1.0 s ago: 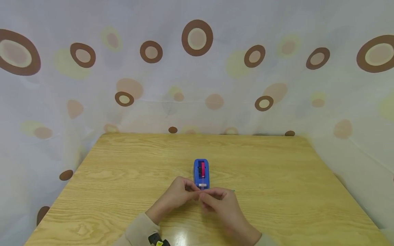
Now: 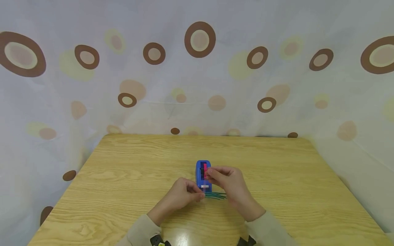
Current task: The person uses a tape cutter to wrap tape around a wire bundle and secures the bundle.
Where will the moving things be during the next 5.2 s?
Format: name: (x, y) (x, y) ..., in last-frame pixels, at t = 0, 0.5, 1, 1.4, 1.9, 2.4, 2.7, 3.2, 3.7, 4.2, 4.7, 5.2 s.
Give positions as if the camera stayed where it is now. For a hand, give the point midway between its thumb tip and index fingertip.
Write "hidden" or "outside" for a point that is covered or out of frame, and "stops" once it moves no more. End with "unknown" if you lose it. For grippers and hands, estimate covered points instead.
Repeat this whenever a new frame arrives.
right hand: (213, 168) (213, 169) (213, 175) (212, 180) (211, 185) (210, 188) (209, 190) stops

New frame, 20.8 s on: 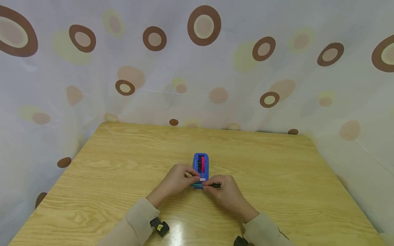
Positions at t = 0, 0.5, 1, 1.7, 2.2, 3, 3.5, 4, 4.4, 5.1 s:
bundle of green wires: (203, 186) (203, 186) (203, 186) (202, 187) (203, 184) (202, 180) (204, 177) stops
strip of clear tape: (202, 183) (202, 183) (202, 183) (201, 184) (201, 181) (201, 175) (203, 175) (206, 176) stops
right hand: (207, 184) (207, 183) (207, 184) (206, 185) (207, 183) (207, 178) (209, 176) stops

